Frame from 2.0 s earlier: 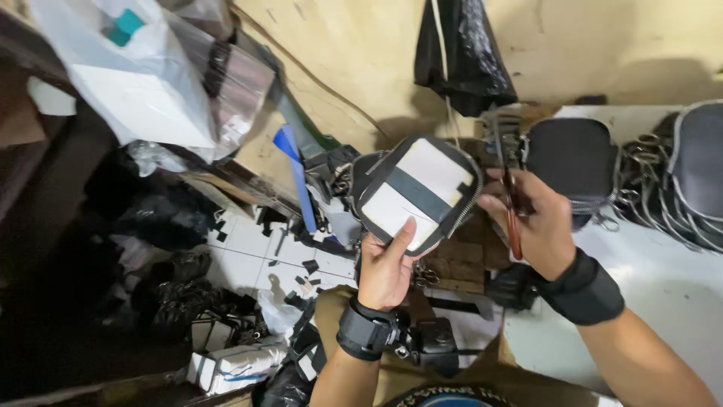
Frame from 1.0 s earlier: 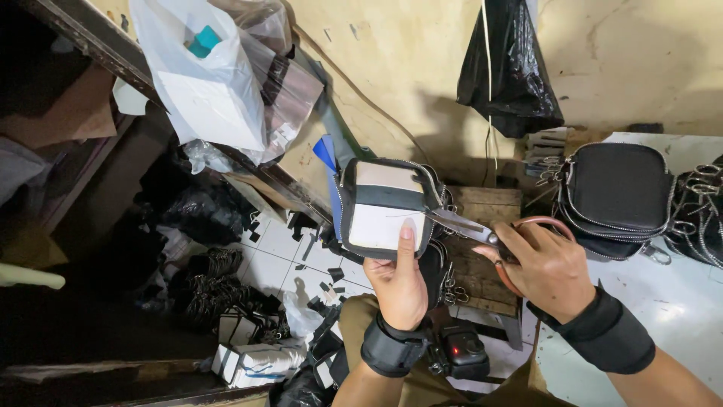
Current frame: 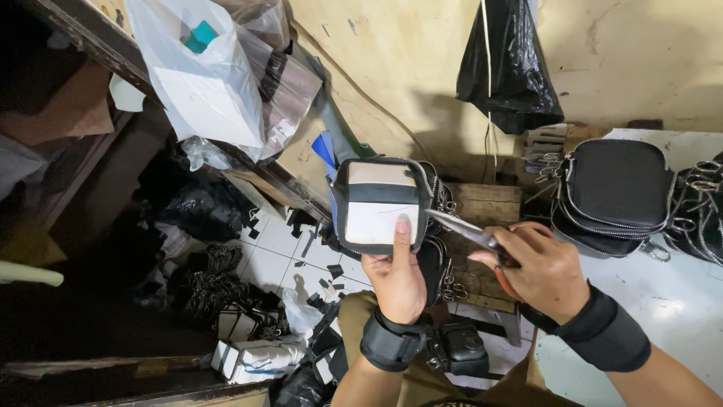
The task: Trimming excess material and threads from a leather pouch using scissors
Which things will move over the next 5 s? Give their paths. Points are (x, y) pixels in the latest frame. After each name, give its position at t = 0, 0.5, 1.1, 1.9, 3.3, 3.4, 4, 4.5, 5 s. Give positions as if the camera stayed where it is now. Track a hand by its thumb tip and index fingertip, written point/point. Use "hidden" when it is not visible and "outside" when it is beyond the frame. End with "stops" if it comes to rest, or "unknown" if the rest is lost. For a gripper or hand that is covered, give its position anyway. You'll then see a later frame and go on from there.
large scissors with reddish handles: (491, 242) (498, 236) (507, 230) (502, 236) (516, 229) (511, 234) (539, 216) (550, 202) (565, 197)
black zippered pouch panel with white backing: (382, 207) (384, 207) (389, 206) (385, 207) (453, 218) (463, 216) (485, 234) (484, 243) (433, 255)
left hand: (403, 223)/(389, 212) (386, 230)/(379, 207) (396, 238)/(383, 216) (396, 243)/(381, 220) (421, 241)/(418, 218) (425, 234)/(423, 217) (413, 216)/(431, 206) (425, 232)/(429, 227) (398, 238)/(407, 231)
right hand: (477, 249)/(491, 231) (488, 247)/(504, 224) (490, 247)/(511, 223) (489, 253)/(507, 226) (496, 238)/(514, 211) (495, 244)/(510, 217) (513, 229)/(524, 214) (523, 213)/(538, 199) (537, 210)/(557, 193)

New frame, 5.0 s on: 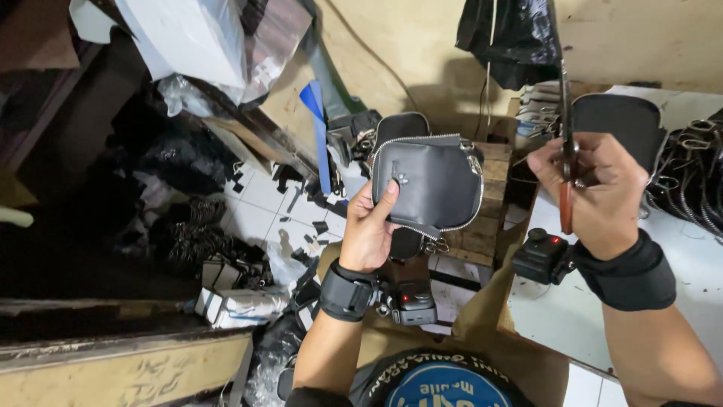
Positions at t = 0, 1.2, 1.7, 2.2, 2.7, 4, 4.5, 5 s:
large scissors with reddish handles: (568, 153) (608, 144) (649, 140) (658, 133) (661, 133) (466, 184) (436, 242) (430, 249)
black zippered pouch panel with white backing: (427, 184) (386, 220) (359, 292) stops
black zippered pouch panel with white backing: (616, 122) (616, 122) (616, 122) (616, 122) (601, 109) (334, 259) (245, 285) (250, 310)
left hand: (392, 189)/(401, 182) (395, 240)/(400, 236) (390, 226)/(389, 236) (523, 180)/(521, 146) (544, 167)/(545, 156) (354, 246)/(363, 238) (338, 265)/(315, 236) (360, 278)/(334, 250)
right hand: (537, 166)/(561, 148) (554, 158)/(585, 147) (593, 153)/(634, 131) (609, 145)/(657, 122) (617, 141)/(664, 115) (447, 209)/(451, 180) (434, 257)/(465, 259) (430, 251)/(435, 230)

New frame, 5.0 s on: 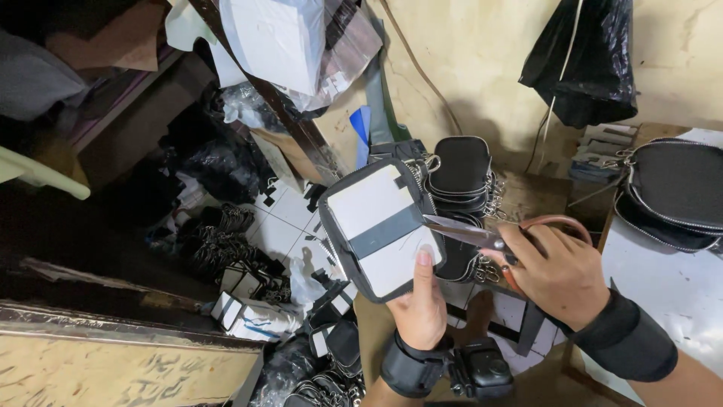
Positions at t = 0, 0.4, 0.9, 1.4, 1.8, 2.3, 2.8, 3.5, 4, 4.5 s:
large scissors with reddish handles: (498, 242) (494, 245) (492, 246) (520, 228) (515, 233) (519, 224) (514, 234) (512, 230) (515, 230) (520, 225)
black zippered pouch panel with white backing: (381, 230) (378, 232) (380, 228) (387, 226) (386, 228) (386, 228) (386, 229) (390, 225) (396, 223) (395, 221)
left hand: (427, 261)/(402, 233) (424, 259)/(414, 241) (425, 254)/(418, 236) (414, 269)/(385, 233) (417, 268)/(382, 234) (415, 268)/(381, 232) (415, 266)/(384, 233) (414, 262)/(397, 239) (416, 262)/(399, 236) (416, 264)/(391, 233)
right hand: (496, 245)/(506, 223) (507, 254)/(505, 225) (489, 249)/(503, 236) (536, 235)/(532, 216) (530, 239)/(521, 208) (525, 225)/(532, 201) (526, 236)/(518, 209) (521, 236)/(518, 208) (529, 232)/(520, 204) (519, 228)/(545, 234)

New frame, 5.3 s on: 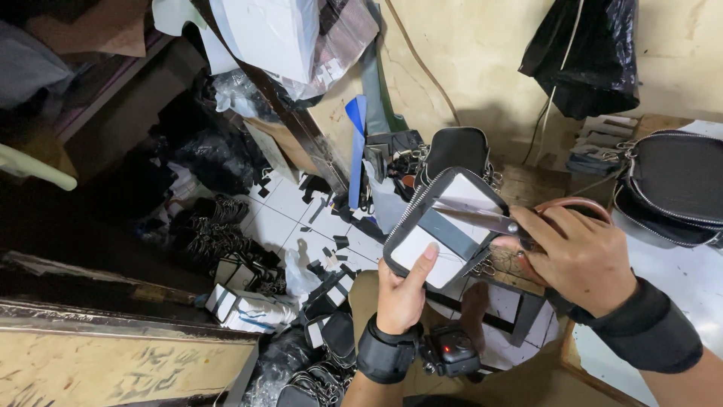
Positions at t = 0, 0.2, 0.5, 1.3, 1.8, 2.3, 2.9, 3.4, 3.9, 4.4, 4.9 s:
large scissors with reddish handles: (512, 227) (512, 228) (508, 229) (500, 231) (513, 223) (506, 229) (506, 225) (502, 226) (500, 239) stops
left hand: (430, 254)/(426, 237) (435, 256)/(432, 241) (438, 258)/(436, 241) (441, 257)/(440, 244) (434, 254)/(429, 237) (436, 256)/(433, 241) (433, 252)/(432, 237) (438, 253)/(437, 237) (435, 248)/(431, 236) stops
right hand: (524, 235)/(529, 222) (509, 232)/(524, 207) (514, 239)/(523, 229) (505, 241)/(513, 211) (512, 227)/(527, 210) (503, 236)/(518, 213) (505, 240)/(517, 210) (494, 241)/(513, 218) (492, 260)/(505, 222) stops

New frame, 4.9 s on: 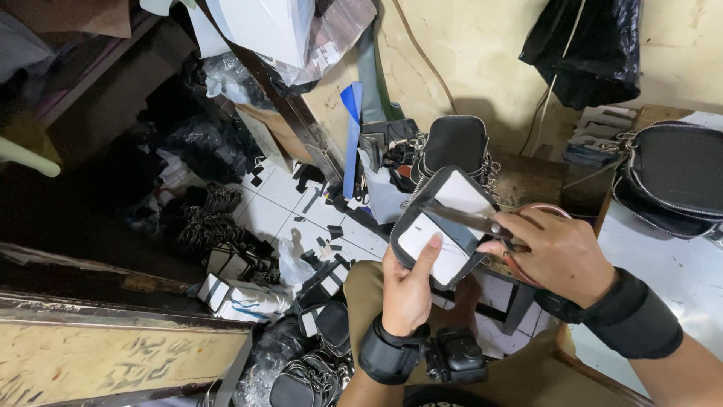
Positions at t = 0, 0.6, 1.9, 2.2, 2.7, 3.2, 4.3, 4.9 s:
large scissors with reddish handles: (496, 228) (500, 231) (495, 231) (493, 231) (494, 232) (557, 196) (664, 143) outside
black zippered pouch panel with white backing: (444, 228) (444, 227) (444, 228) (447, 227) (448, 228) (438, 199) (469, 195) (451, 238)
black zippered pouch panel with white backing: (679, 168) (679, 168) (679, 168) (679, 168) (679, 168) (679, 168) (679, 168) (636, 141)
left hand: (434, 246)/(428, 227) (429, 243)/(423, 225) (431, 244)/(424, 226) (435, 246)/(428, 227) (434, 244)/(427, 225) (419, 234)/(434, 195) (477, 235)/(488, 202) (603, 177)/(609, 159)
right hand: (492, 248)/(501, 211) (488, 256)/(506, 214) (489, 252)/(502, 215) (487, 252)/(503, 215) (488, 252)/(509, 226) (536, 219)/(566, 184) (627, 164)/(675, 137) outside

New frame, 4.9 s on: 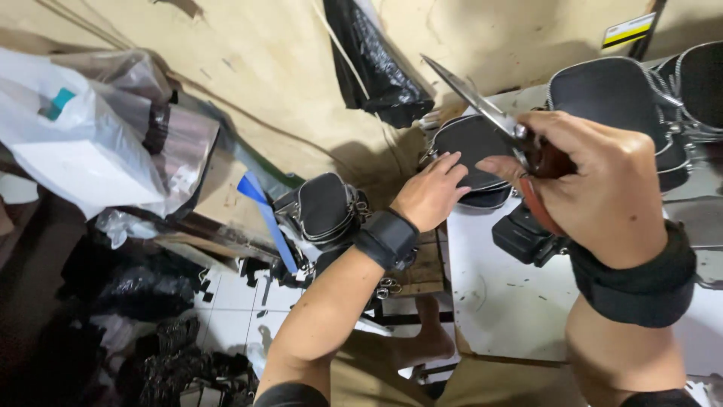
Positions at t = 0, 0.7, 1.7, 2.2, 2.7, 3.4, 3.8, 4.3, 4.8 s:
large scissors with reddish handles: (520, 133) (449, 168) (395, 272) (394, 277) (393, 279) (389, 283) (387, 285) (394, 270) (407, 258)
black zippered pouch panel with white backing: (474, 150) (359, 145) (270, 291) (263, 303) (267, 304) (269, 305) (273, 305) (286, 298) (291, 292)
left hand: (463, 190)/(461, 173) (321, 169)/(316, 179) (267, 325)/(276, 297) (272, 326)/(269, 306) (284, 324)/(277, 305) (291, 327)/(281, 307) (294, 324)/(285, 305) (310, 327)/(292, 312) (312, 327)/(296, 308)
right hand: (487, 166)/(521, 125) (427, 188)/(449, 166) (390, 289)/(407, 272) (403, 281)/(393, 260) (420, 282)/(387, 259) (403, 287)/(383, 261) (396, 287)/(382, 264) (396, 285)/(397, 255) (402, 284)/(411, 245)

